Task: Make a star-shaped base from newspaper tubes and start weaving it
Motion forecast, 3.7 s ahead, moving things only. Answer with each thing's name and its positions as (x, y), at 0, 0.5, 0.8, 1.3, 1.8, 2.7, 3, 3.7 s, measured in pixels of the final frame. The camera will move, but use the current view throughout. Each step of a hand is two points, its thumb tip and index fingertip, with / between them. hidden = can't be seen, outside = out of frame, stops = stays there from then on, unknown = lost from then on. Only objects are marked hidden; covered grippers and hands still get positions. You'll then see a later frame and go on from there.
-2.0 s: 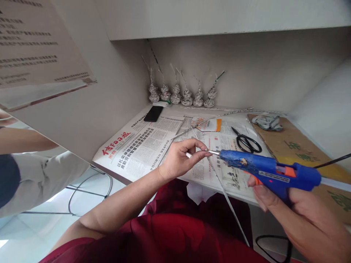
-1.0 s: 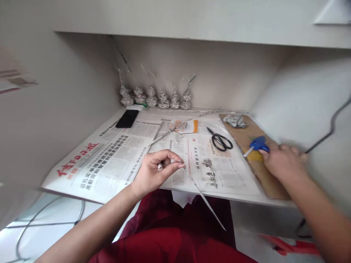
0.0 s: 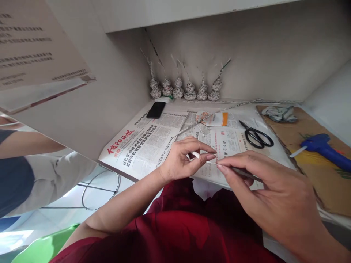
long newspaper tube: (255, 178) (309, 198) (308, 195) (310, 195) (288, 195) (290, 194) (284, 191) (280, 187)
medium-length newspaper tube: (195, 154) (195, 159) (196, 157) (198, 157) (187, 152) (188, 153) (187, 153) (185, 149)
left hand: (215, 157)/(216, 154) (209, 158)/(214, 158) (211, 156)/(215, 156) (213, 156)/(219, 155) (204, 154)/(211, 152) (206, 161)/(207, 155) (205, 161)/(206, 158) (206, 159)/(204, 154)
right hand: (227, 166)/(222, 165) (222, 169)/(216, 175) (224, 170)/(216, 172) (226, 170)/(217, 173) (222, 168)/(213, 158) (221, 166)/(219, 169) (219, 166)/(217, 171) (218, 164)/(215, 167)

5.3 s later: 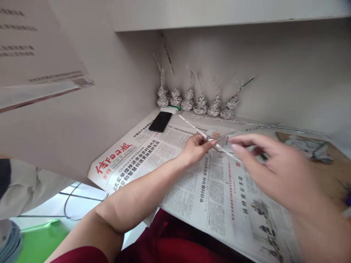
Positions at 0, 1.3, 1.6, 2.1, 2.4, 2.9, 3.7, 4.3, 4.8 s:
long newspaper tube: (236, 159) (290, 195) (287, 193) (287, 197) (289, 197) (287, 197) (288, 198) (286, 200) (284, 199)
medium-length newspaper tube: (196, 129) (202, 135) (201, 133) (202, 130) (201, 130) (202, 131) stops
left hand: (219, 141)/(214, 144) (223, 144)/(215, 148) (223, 144)/(216, 150) (226, 145)/(216, 152) (224, 144)/(217, 150) (222, 141)/(215, 149) (221, 142)/(215, 150) (225, 145)/(219, 154) (222, 143)/(215, 151)
right hand: (233, 147)/(230, 144) (227, 149)/(227, 157) (225, 151)/(227, 159) (222, 152)/(224, 159) (223, 148)/(224, 156) (224, 147)/(225, 155) (228, 146)/(229, 153) (221, 149)/(225, 157) (221, 150)/(225, 155)

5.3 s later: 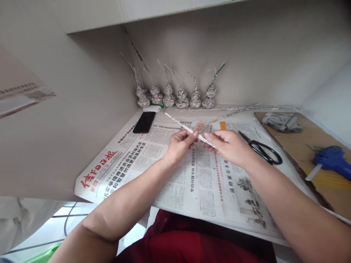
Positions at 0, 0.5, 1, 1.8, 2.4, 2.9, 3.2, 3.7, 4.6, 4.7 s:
long newspaper tube: (258, 171) (260, 171) (259, 179) (257, 171) (255, 169) (259, 167) (257, 169) (254, 170) stops
left hand: (200, 132)/(196, 141) (200, 132)/(197, 140) (202, 133)/(203, 135) (203, 136)/(201, 135) (202, 134)/(200, 138) (205, 137)/(200, 137) (205, 136)/(201, 137) (202, 135)/(199, 137) (204, 136)/(200, 141) (202, 135)/(199, 141)
right hand: (202, 135)/(202, 144) (206, 132)/(213, 144) (201, 138)/(205, 149) (202, 140)/(202, 138) (205, 140)/(204, 143) (205, 141)/(205, 148) (204, 142)/(203, 145) (203, 142)/(201, 144) (202, 142)/(206, 149) (202, 140)/(205, 150)

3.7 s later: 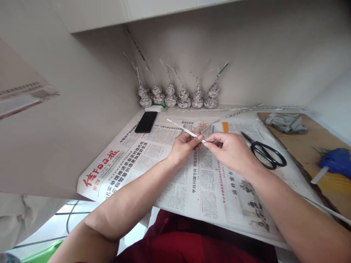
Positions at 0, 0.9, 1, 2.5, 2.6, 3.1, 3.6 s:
long newspaper tube: (258, 172) (259, 173) (259, 174) (232, 142) (234, 141) (227, 138) (233, 111)
medium-length newspaper tube: (185, 130) (186, 127) (185, 127) (156, 119) (158, 118) (155, 118) (142, 114)
left hand: (205, 136)/(201, 138) (206, 137)/(202, 142) (205, 136)/(201, 142) (168, 118)/(167, 120) (170, 115)/(168, 120) (168, 112)/(167, 119) (144, 110)/(148, 111)
right hand: (205, 143)/(203, 144) (204, 143)/(208, 150) (204, 141)/(207, 151) (207, 159)/(211, 162) (209, 156)/(216, 160) (218, 143)/(220, 137) (227, 137)/(234, 117)

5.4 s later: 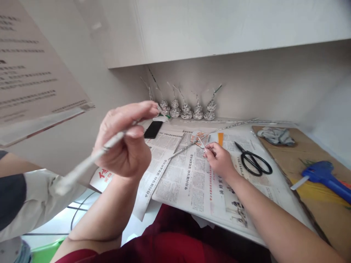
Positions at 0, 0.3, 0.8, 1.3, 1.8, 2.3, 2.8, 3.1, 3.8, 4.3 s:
long newspaper tube: (151, 115) (198, 140) (185, 135) (180, 133) (185, 134) (193, 131) (194, 131) (194, 131) (191, 130) (190, 130)
medium-length newspaper tube: (90, 161) (234, 202) (248, 225) (220, 155) (225, 161) (227, 164) (219, 155) (217, 154) stops
short newspaper tube piece: (202, 144) (206, 142) (203, 147) (221, 139) (224, 136) (238, 147) (242, 145) (236, 153) (232, 155) (230, 156)
left hand: (136, 123)/(146, 103) (227, 177)/(242, 174) (242, 213)/(239, 206) (215, 154)/(219, 153) (223, 162)/(227, 158) (225, 166)/(232, 163) (219, 158)/(227, 153) (220, 157)/(226, 154) (220, 156)/(224, 154) (220, 155)/(222, 152)
right hand: (205, 149)/(206, 150) (206, 148)/(209, 148) (203, 151)/(203, 150) (217, 139)/(220, 140) (220, 136)/(224, 138) (230, 149)/(237, 157) (240, 148)/(236, 149) (236, 155)/(234, 153) (236, 158)/(230, 155) (233, 159)/(229, 157)

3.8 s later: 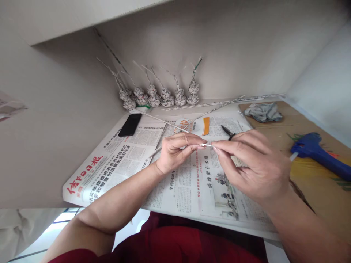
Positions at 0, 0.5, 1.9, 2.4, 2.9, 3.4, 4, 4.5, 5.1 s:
medium-length newspaper tube: (197, 144) (197, 143) (198, 142) (196, 141) stops
right hand: (220, 149)/(213, 148) (217, 151)/(212, 150) (218, 149)/(212, 151) (215, 149)/(213, 152) stops

